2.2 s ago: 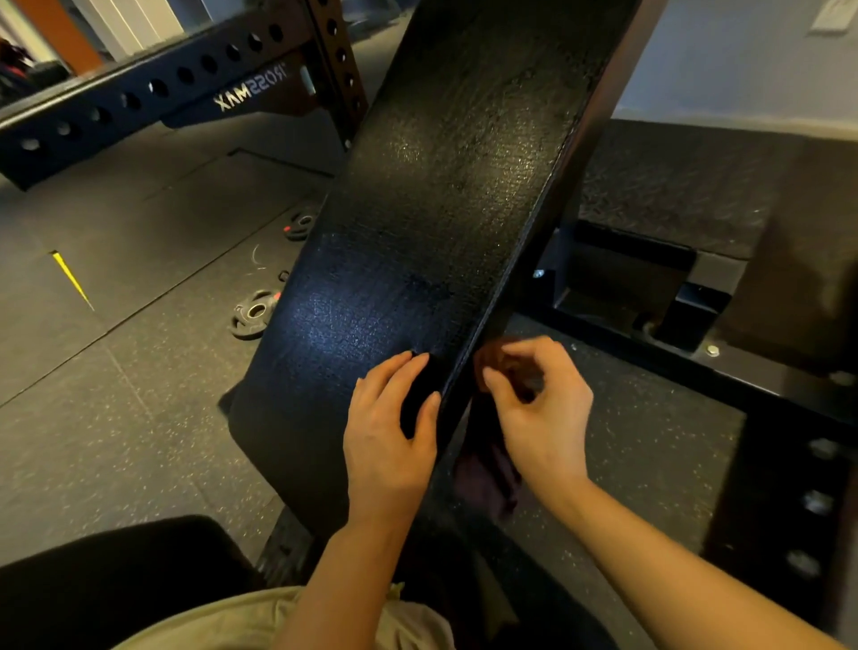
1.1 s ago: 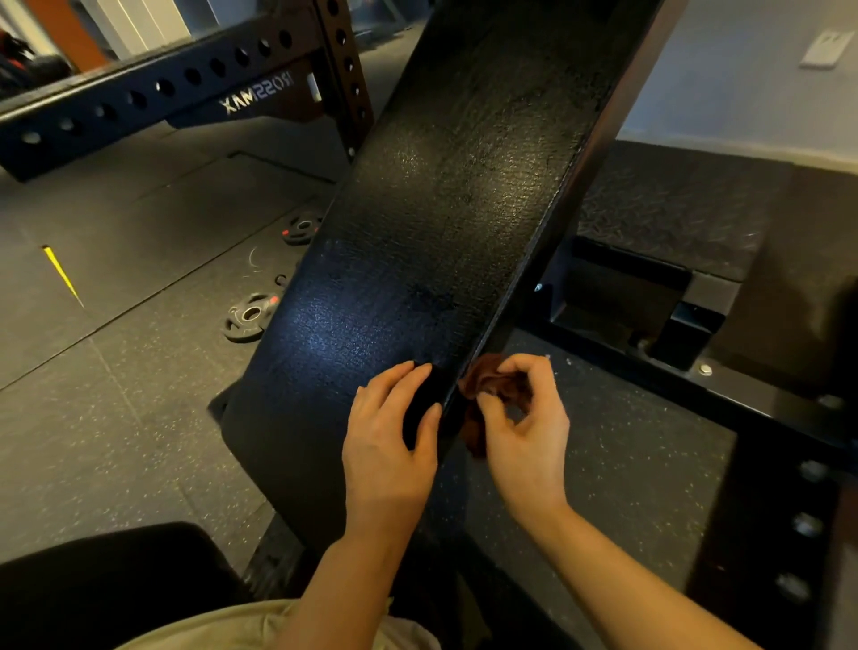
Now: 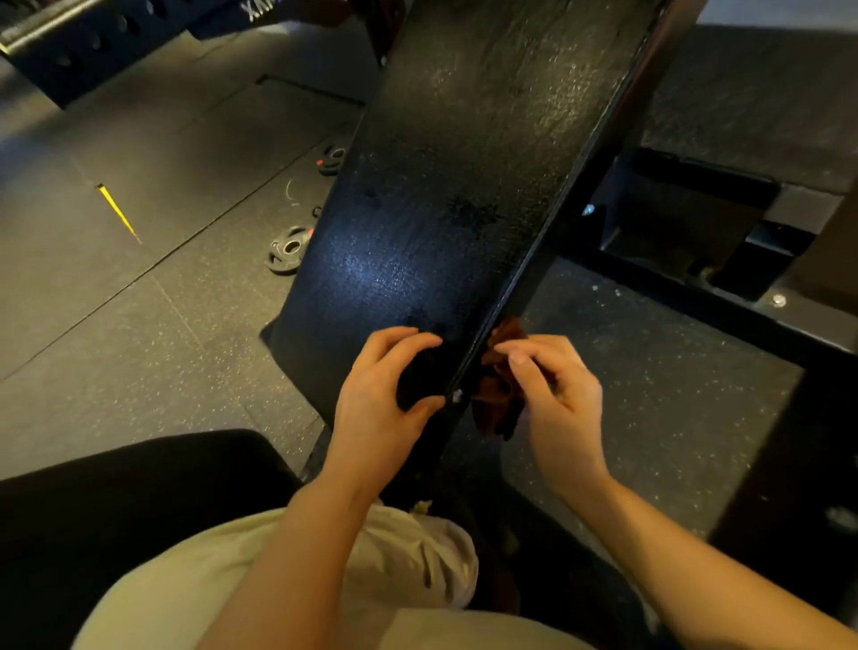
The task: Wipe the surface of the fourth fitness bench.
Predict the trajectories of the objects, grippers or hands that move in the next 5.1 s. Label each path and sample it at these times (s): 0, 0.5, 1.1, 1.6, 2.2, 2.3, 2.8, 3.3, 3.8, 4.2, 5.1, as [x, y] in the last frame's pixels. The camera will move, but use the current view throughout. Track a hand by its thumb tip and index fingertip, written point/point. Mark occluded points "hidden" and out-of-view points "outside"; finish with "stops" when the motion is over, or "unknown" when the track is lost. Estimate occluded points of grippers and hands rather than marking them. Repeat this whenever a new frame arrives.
dark maroon cleaning cloth: [499, 383] [485, 408] [463, 405] [564, 488] [551, 446] [555, 465] [463, 390] [437, 393] [470, 372] [474, 382] [442, 418]
left hand: [439, 405]/[438, 341] [432, 405]/[435, 343] [413, 425]/[431, 344] [416, 427]/[433, 344] [417, 426]/[431, 344] [419, 426]/[432, 344] [411, 413]/[430, 345] [406, 406]/[426, 349] [427, 405]/[455, 352] [447, 379]/[446, 341] [394, 419]/[415, 377]
right hand: [506, 361]/[497, 353] [468, 411]/[468, 390] [462, 404]/[458, 393] [456, 432]/[458, 428] [467, 406]/[466, 388] [455, 435]/[450, 421] [462, 408]/[463, 375] [445, 419]/[440, 401] [475, 357]/[478, 337] [463, 406]/[470, 355] [437, 435]/[428, 408]

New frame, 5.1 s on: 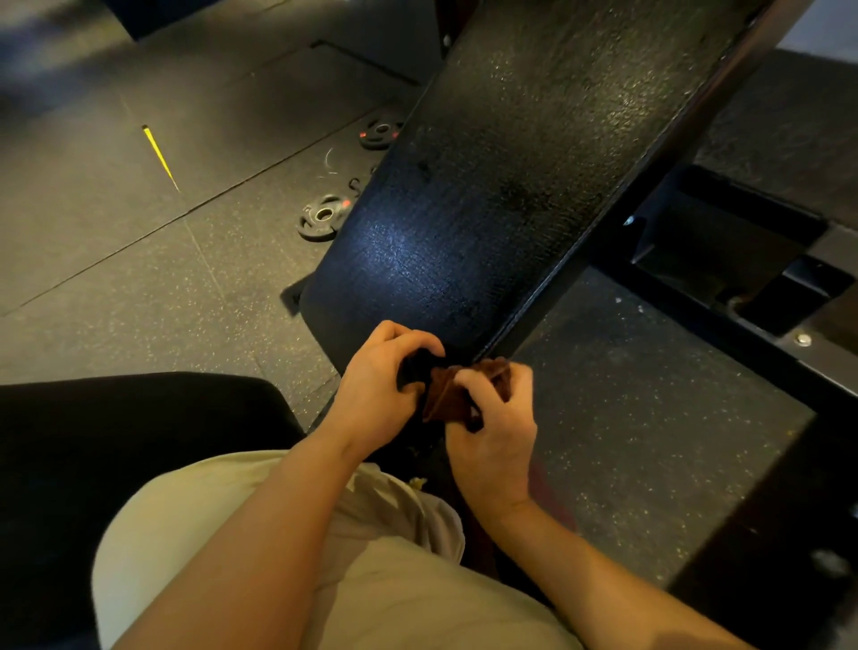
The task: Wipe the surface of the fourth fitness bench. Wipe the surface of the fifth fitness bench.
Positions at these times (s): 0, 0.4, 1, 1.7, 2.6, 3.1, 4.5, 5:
dark maroon cleaning cloth: [461, 394] [465, 404] [448, 436] [451, 451] [591, 280] [471, 386] outside outside
left hand: [414, 388]/[441, 350] [404, 392]/[433, 356] [383, 403]/[410, 373] [413, 388]/[437, 345] [471, 338]/[485, 294] [409, 374]/[421, 321] outside outside
right hand: [453, 409]/[449, 382] [463, 420]/[458, 402] [450, 456]/[439, 435] [464, 452]/[451, 425] [622, 210]/[622, 212] [481, 390]/[474, 375] outside outside

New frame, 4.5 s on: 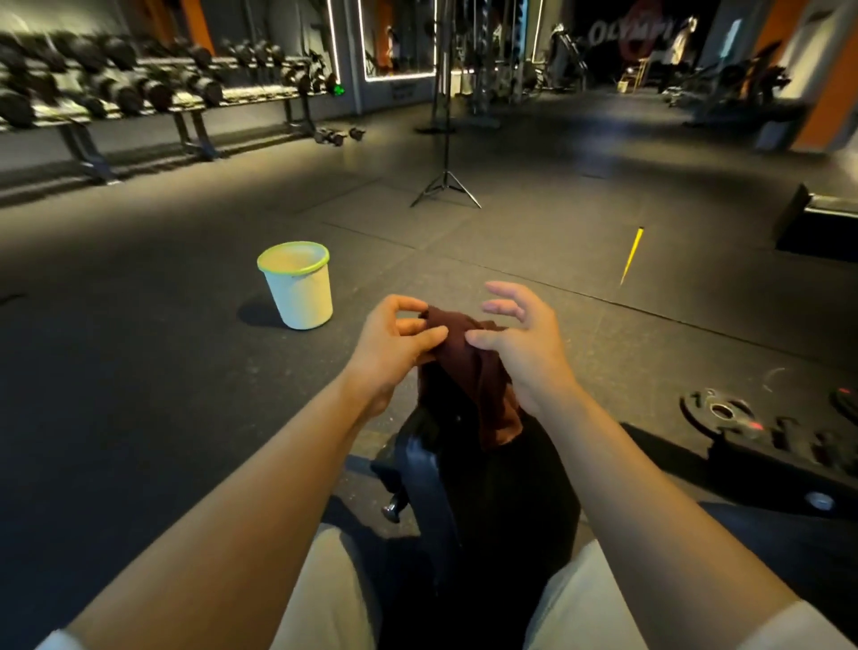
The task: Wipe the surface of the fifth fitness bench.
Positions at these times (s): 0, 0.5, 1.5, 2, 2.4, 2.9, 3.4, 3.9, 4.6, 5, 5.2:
dark maroon cleaning cloth: [472, 369] [387, 325] [145, 77] [253, 22] [488, 21] outside outside outside outside outside outside
left hand: [441, 332]/[428, 307] [366, 284]/[354, 270] [139, 58]/[147, 67] [251, 14]/outside [494, 23]/outside outside outside outside outside outside unknown
right hand: [466, 343]/[481, 289] [420, 287]/[397, 261] [174, 60]/[143, 49] [281, 29]/[269, 14] [477, 16]/[520, 3] outside outside outside unknown

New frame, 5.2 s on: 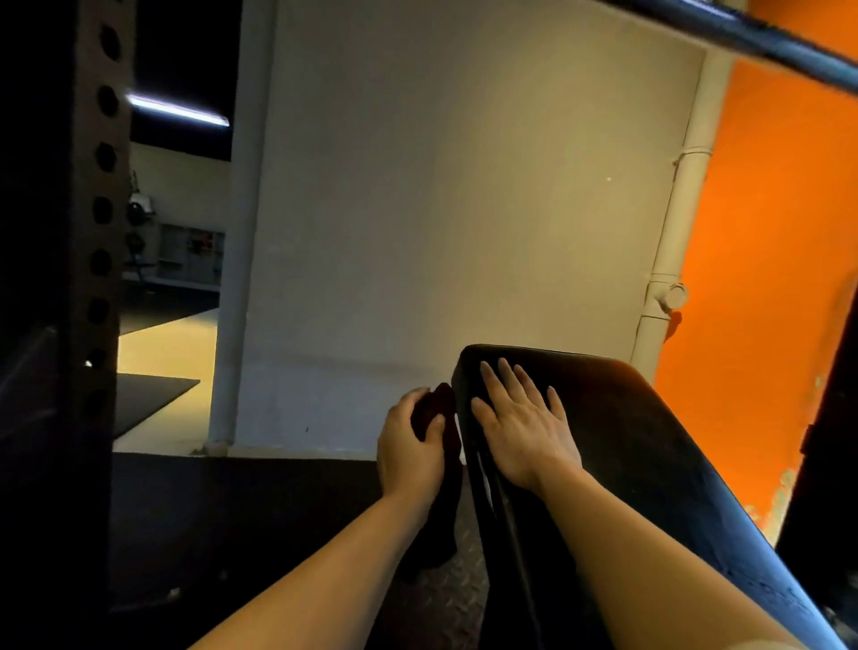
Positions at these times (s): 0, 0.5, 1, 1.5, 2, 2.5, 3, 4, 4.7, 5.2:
dark maroon cleaning cloth: [444, 462] [450, 429] [450, 429] [449, 460] [445, 510] [469, 514] [472, 532] [450, 443] [456, 448] [461, 521]
left hand: [439, 412]/[431, 385] [451, 381]/[455, 370] [448, 355]/[450, 353] [459, 397]/[459, 386] [467, 420]/[467, 410] [466, 424]/[467, 418] [478, 470]/[476, 462] [436, 411]/[437, 396] [467, 426]/[452, 405] [470, 440]/[473, 412]
right hand: [477, 395]/[487, 355] [477, 394]/[483, 353] [477, 392]/[479, 355] [475, 394]/[477, 354] [479, 397]/[484, 357] [508, 491]/[501, 431] [510, 486]/[501, 431] stops

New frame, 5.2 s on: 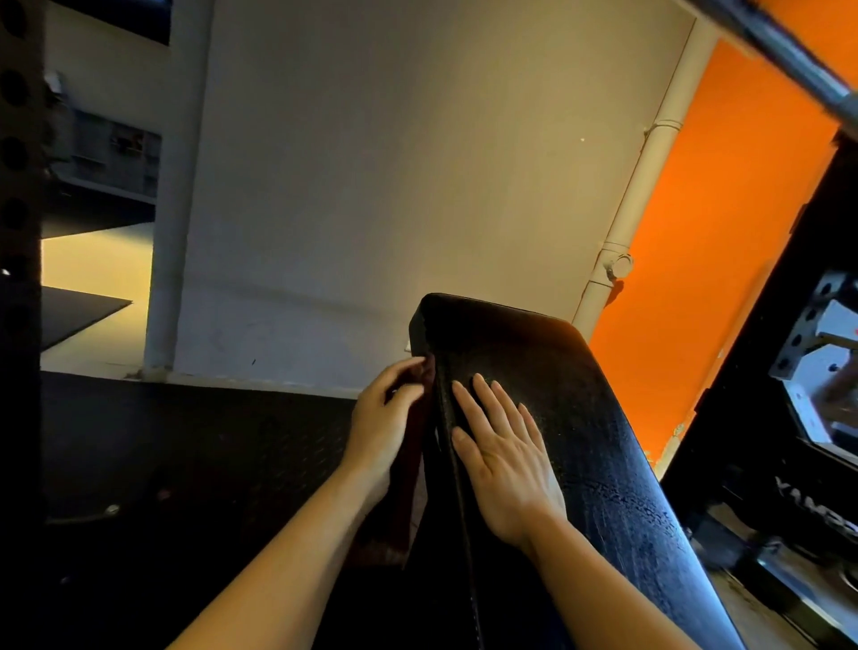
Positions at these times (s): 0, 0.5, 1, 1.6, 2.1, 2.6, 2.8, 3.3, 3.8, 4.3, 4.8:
dark maroon cleaning cloth: [409, 453] [412, 451] [421, 472] [414, 465] [420, 439] [405, 465] [414, 370] [417, 417] [427, 472] [435, 507] [427, 571]
left hand: [424, 383]/[430, 357] [426, 387]/[427, 362] [437, 421]/[433, 395] [439, 460]/[437, 433] [432, 442]/[430, 392] [414, 414]/[406, 398] [415, 337]/[413, 309] [426, 386]/[420, 364] [429, 458]/[417, 423] [445, 500]/[428, 462] [449, 569]/[438, 522]
right hand: [456, 424]/[455, 377] [457, 424]/[454, 377] [456, 424]/[455, 376] [456, 424]/[455, 377] [457, 424]/[455, 375] [458, 423]/[455, 375] [457, 424]/[452, 376] [458, 422]/[457, 375] [494, 573]/[491, 490] [506, 585]/[503, 501] [508, 591]/[499, 501]

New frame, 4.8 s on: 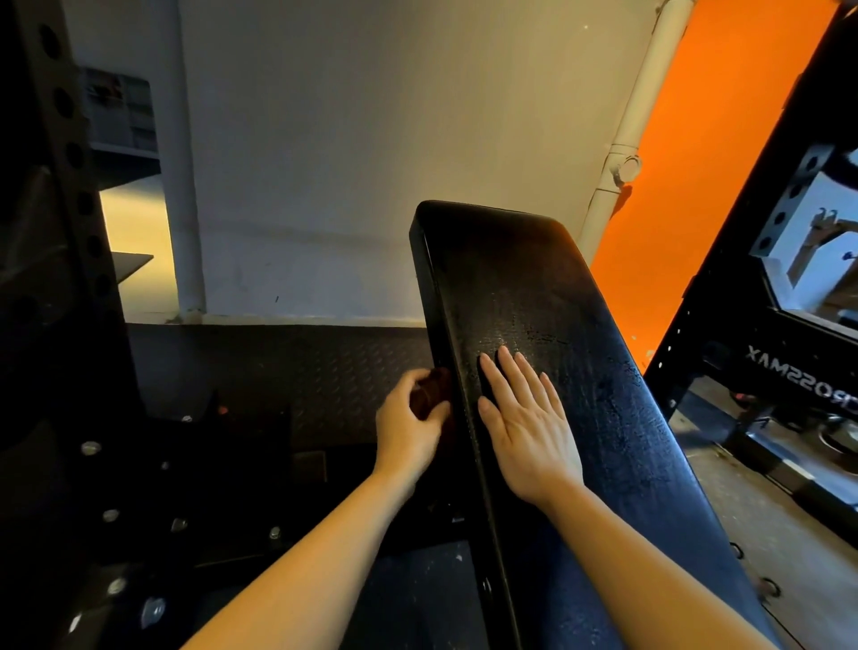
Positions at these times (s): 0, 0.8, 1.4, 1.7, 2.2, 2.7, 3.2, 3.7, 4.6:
dark maroon cleaning cloth: [433, 402] [435, 495] [432, 433] [453, 496] [445, 509] [454, 552] [455, 511] [449, 475] [471, 585]
left hand: [449, 399]/[440, 371] [448, 459]/[434, 421] [446, 405]/[425, 372] [463, 464]/[449, 435] [445, 464]/[430, 433] [447, 493]/[448, 472] [458, 490]/[457, 455] [471, 482]/[461, 450] [485, 579]/[479, 544]
right hand: [486, 396]/[483, 349] [486, 397]/[484, 350] [483, 398]/[484, 351] [484, 396]/[483, 352] [486, 395]/[486, 354] [499, 469]/[499, 415] [517, 474]/[524, 429] stops

